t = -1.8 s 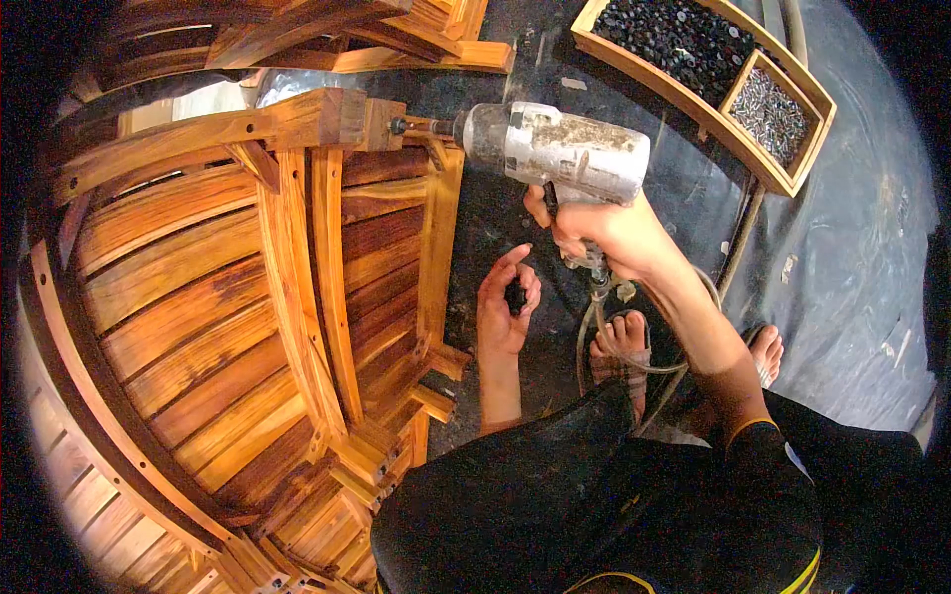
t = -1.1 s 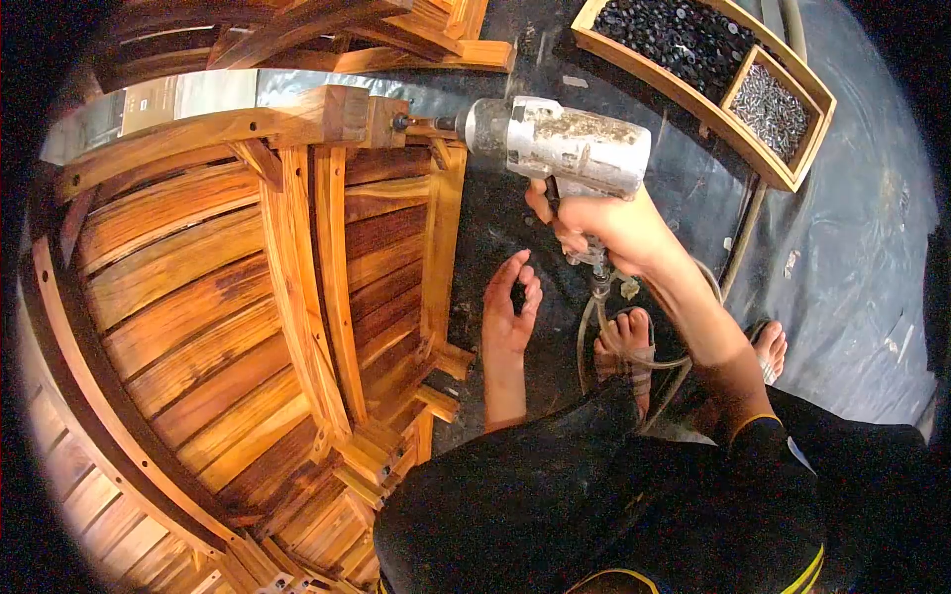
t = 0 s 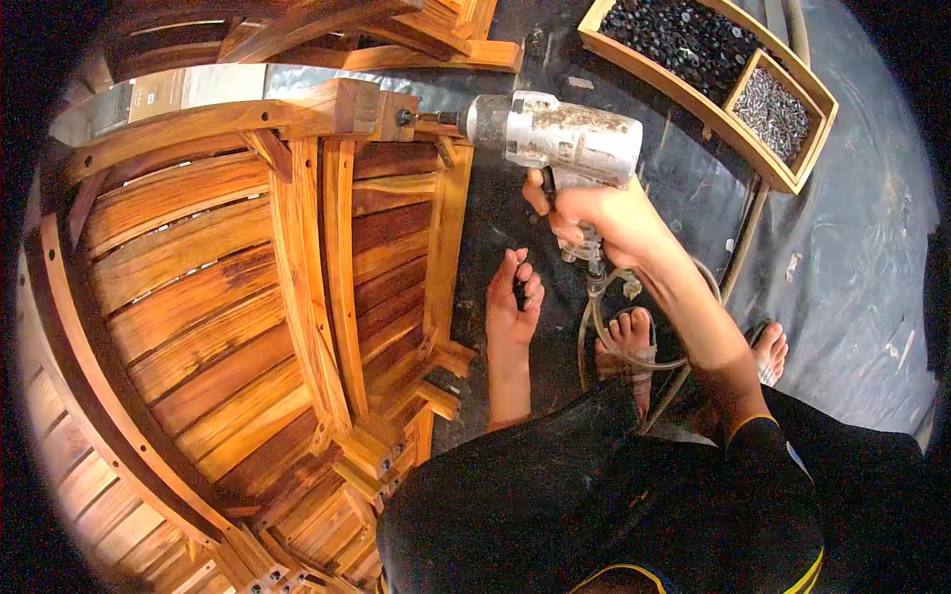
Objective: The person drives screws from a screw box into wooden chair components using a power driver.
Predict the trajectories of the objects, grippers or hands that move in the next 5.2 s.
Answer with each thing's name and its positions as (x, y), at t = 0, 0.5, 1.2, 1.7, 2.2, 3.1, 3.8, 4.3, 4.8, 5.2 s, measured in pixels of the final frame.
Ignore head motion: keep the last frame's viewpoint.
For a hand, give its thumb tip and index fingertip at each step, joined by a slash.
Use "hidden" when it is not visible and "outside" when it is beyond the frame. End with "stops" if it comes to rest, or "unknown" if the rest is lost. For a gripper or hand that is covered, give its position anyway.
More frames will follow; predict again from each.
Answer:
silver pneumatic power driver: (557, 137) (553, 138) (572, 236) (591, 243) (602, 250) (595, 260) (610, 242) (604, 187) (548, 130) (545, 122)
handful of black plastic foot glides: (519, 291) (504, 300) (445, 245) (429, 252) (465, 253) (452, 254) (449, 252) (443, 200) (409, 179) (408, 180)
left hand: (504, 257)/(522, 257) (489, 270)/(499, 262) (408, 204)/(434, 198) (393, 202)/(428, 200) (437, 221)/(457, 208) (421, 215)/(441, 202) (408, 202)/(431, 188) (408, 139)/(436, 126) (368, 124)/(377, 98) (368, 123)/(379, 99)
right hand: (555, 214)/(534, 180) (551, 211)/(532, 178) (571, 307)/(548, 268) (579, 326)/(561, 285) (588, 325)/(569, 285) (586, 338)/(566, 292) (596, 323)/(582, 281) (597, 271)/(576, 238) (552, 231)/(522, 188) (554, 226)/(522, 175)

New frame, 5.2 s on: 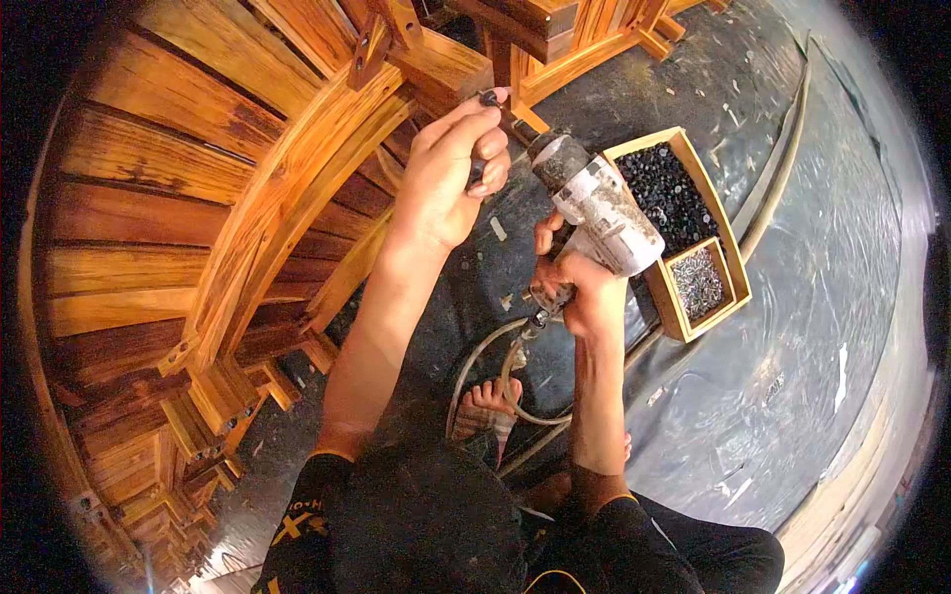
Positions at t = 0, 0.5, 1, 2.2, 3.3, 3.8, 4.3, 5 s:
silver pneumatic power driver: (597, 205) (602, 201) (606, 194) (595, 188) (702, 220) (888, 204) (848, 365) (860, 437)
handful of black plastic foot glides: (475, 171) (471, 228) (442, 336) (435, 349) (433, 313) (429, 336) (421, 398) (712, 406)
left hand: (493, 112)/(507, 103) (486, 169)/(499, 160) (455, 313)/(482, 289) (446, 328)/(468, 318) (447, 280)/(469, 259) (533, 189)/(549, 172) (419, 303)/(446, 245) (776, 297)/(768, 314)
right hand: (557, 272)/(554, 226) (560, 264)/(560, 225) (568, 258)/(565, 222) (555, 254)/(554, 209) (670, 266)/(686, 219) (878, 262)/(884, 199) (812, 441)/(832, 371) (823, 500)/(859, 431)

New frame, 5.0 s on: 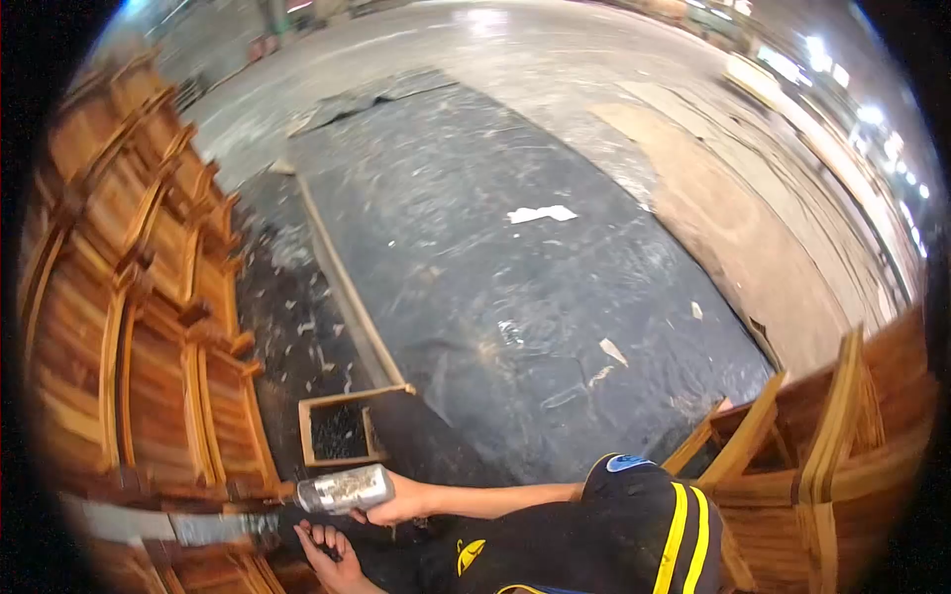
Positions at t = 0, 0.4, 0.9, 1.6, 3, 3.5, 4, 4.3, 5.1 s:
silver pneumatic power driver: (345, 492) (352, 479) (326, 519) (325, 521) (343, 507) (342, 512) (342, 526) (343, 525) (297, 540)
handful of black plastic foot glides: (330, 551) (300, 518) (273, 548) (284, 551) (303, 559) (310, 562) (290, 579) (284, 579) (262, 588)
left hand: (293, 528)/(305, 523) (267, 492)/(280, 487) (234, 524)/(248, 517) (254, 529)/(248, 513) (284, 548)/(284, 533) (294, 556)/(295, 541) (261, 563)/(272, 556) (250, 562)/(267, 554) (230, 569)/(240, 563)
right hand: (370, 519)/(337, 498) (376, 510)/(342, 490) (352, 544)/(335, 535) (349, 549)/(319, 529) (362, 537)/(344, 530) (360, 541)/(347, 534) (365, 548)/(347, 544) (365, 546)/(348, 543) (325, 559)/(308, 557)

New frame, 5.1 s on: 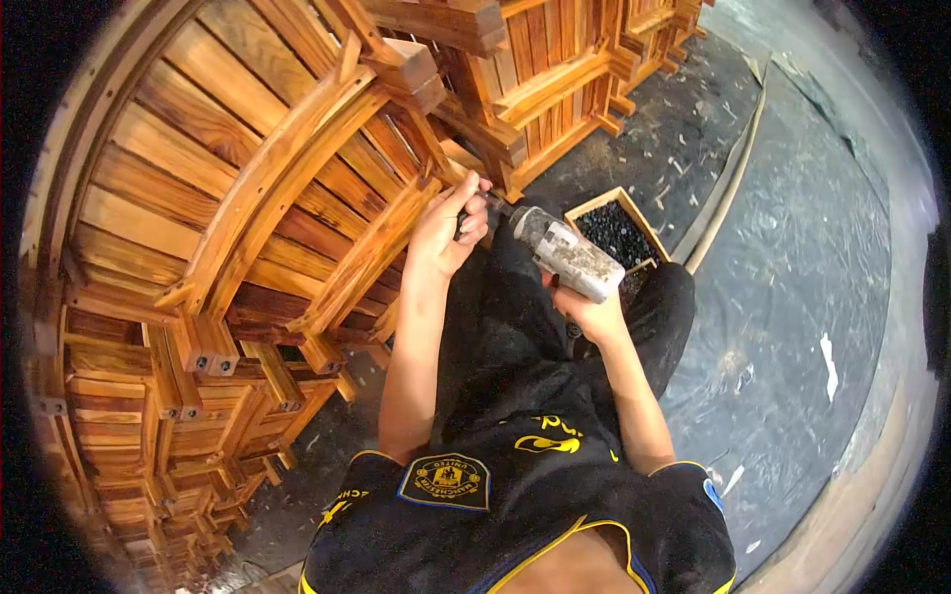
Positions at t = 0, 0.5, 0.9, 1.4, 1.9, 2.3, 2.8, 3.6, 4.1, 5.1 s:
silver pneumatic power driver: (569, 255) (536, 165) (527, 144) (530, 145) (537, 148) (531, 145) (529, 143) (526, 157) (552, 237) (516, 138)
handful of black plastic foot glides: (461, 224) (440, 154) (435, 141) (437, 184) (452, 318) (458, 328) (444, 332) (437, 273) (454, 205) (425, 289)
left hand: (467, 175)/(484, 186) (438, 111)/(461, 105) (435, 104)/(452, 93) (437, 141)/(453, 137) (461, 294)/(481, 292) (467, 300)/(485, 301) (444, 299)/(464, 302) (431, 233)/(453, 235) (446, 150)/(469, 165) (408, 256)/(429, 254)
right hand: (558, 296)/(551, 275) (520, 215)/(514, 189) (513, 192)/(508, 164) (514, 195)/(510, 170) (519, 197)/(511, 169) (511, 193)/(507, 172) (513, 194)/(506, 167) (510, 209)/(502, 176) (534, 278)/(529, 253) (499, 187)/(497, 159)

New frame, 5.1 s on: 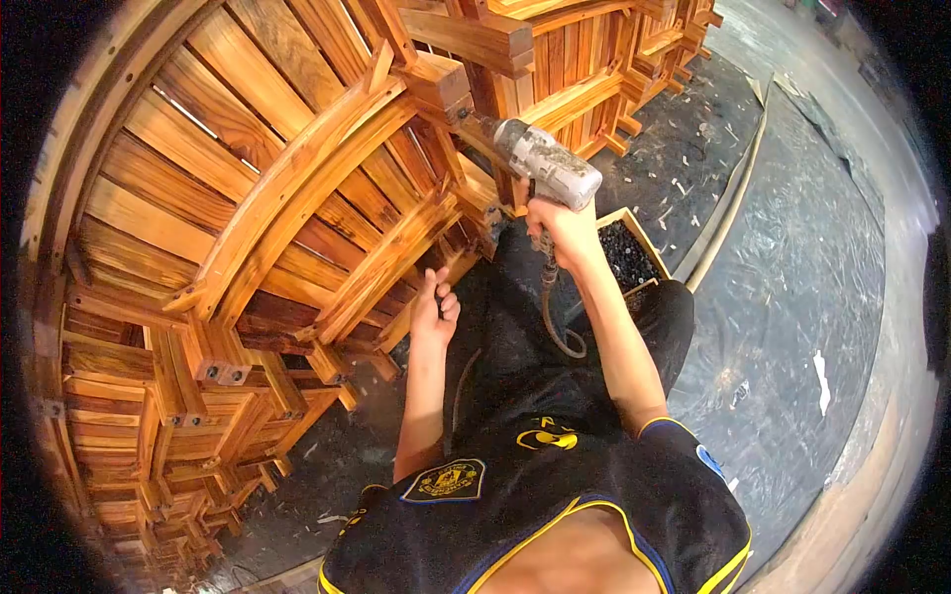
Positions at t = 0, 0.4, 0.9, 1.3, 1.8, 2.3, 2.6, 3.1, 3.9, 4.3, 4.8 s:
silver pneumatic power driver: (547, 163) (547, 169) (548, 169) (547, 169) (558, 235) (592, 261) (591, 263) (612, 268) (637, 269) (623, 270) (606, 272)
handful of black plastic foot glides: (440, 304) (434, 316) (435, 320) (433, 314) (470, 272) (516, 221) (521, 220) (537, 232) (515, 280) (499, 266) (514, 257)
left hand: (425, 270)/(445, 269) (420, 283)/(439, 283) (424, 286)/(443, 287) (423, 282)/(441, 283) (460, 243)/(473, 242) (514, 174)/(527, 189) (518, 179)/(532, 191) (539, 189)/(558, 191) (518, 253)/(532, 257) (500, 239)/(514, 242) (517, 224)/(523, 235)
right hand: (528, 210)/(527, 183) (526, 215)/(526, 187) (528, 214)/(528, 189) (529, 214)/(526, 190) (544, 270)/(545, 231) (579, 295)/(583, 281) (578, 296)/(581, 282) (598, 305)/(601, 276) (621, 304)/(622, 275) (609, 306)/(608, 280) (595, 308)/(597, 266)

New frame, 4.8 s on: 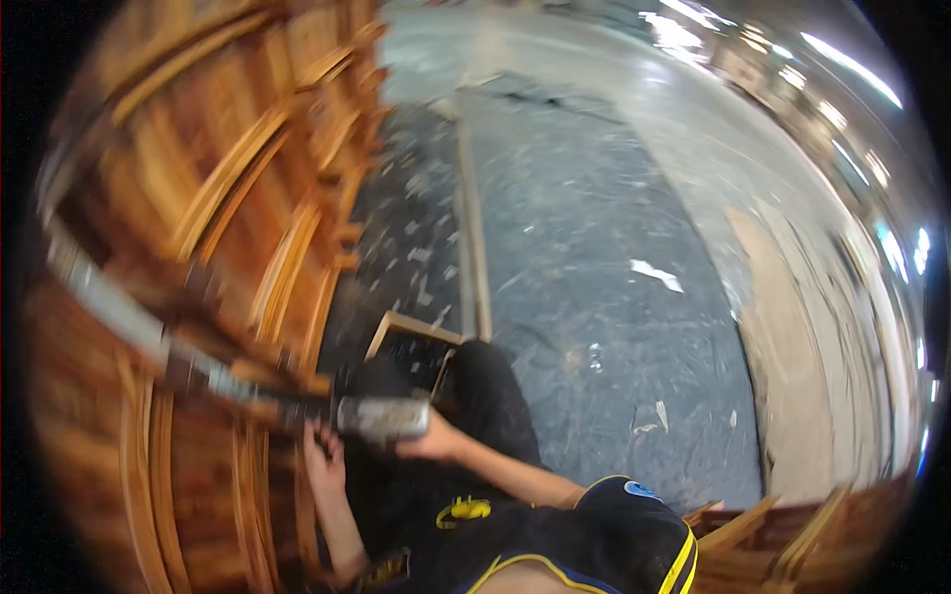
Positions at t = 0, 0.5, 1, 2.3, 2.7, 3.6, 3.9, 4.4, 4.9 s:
silver pneumatic power driver: (383, 419) (389, 421) (386, 427) (301, 379) (288, 362) stops
handful of black plastic foot glides: (322, 445) (294, 446) (293, 453) (219, 415) (213, 411) (310, 463) (317, 465) (333, 466) (336, 476)
left hand: (304, 420)/(315, 423) (276, 421)/(286, 421) (271, 422)/(284, 424) (187, 379)/(203, 369) (180, 376)/(187, 353) (300, 447)/(303, 430) (310, 450)/(314, 434) (327, 453)/(335, 438) (331, 460)/(338, 445)
right hand: (399, 450)/(373, 421) (399, 455)/(384, 445) (396, 458)/(381, 448) (312, 420)/(299, 411) (301, 406)/(284, 396) (298, 403)/(290, 399) (298, 406)/(289, 400) stops

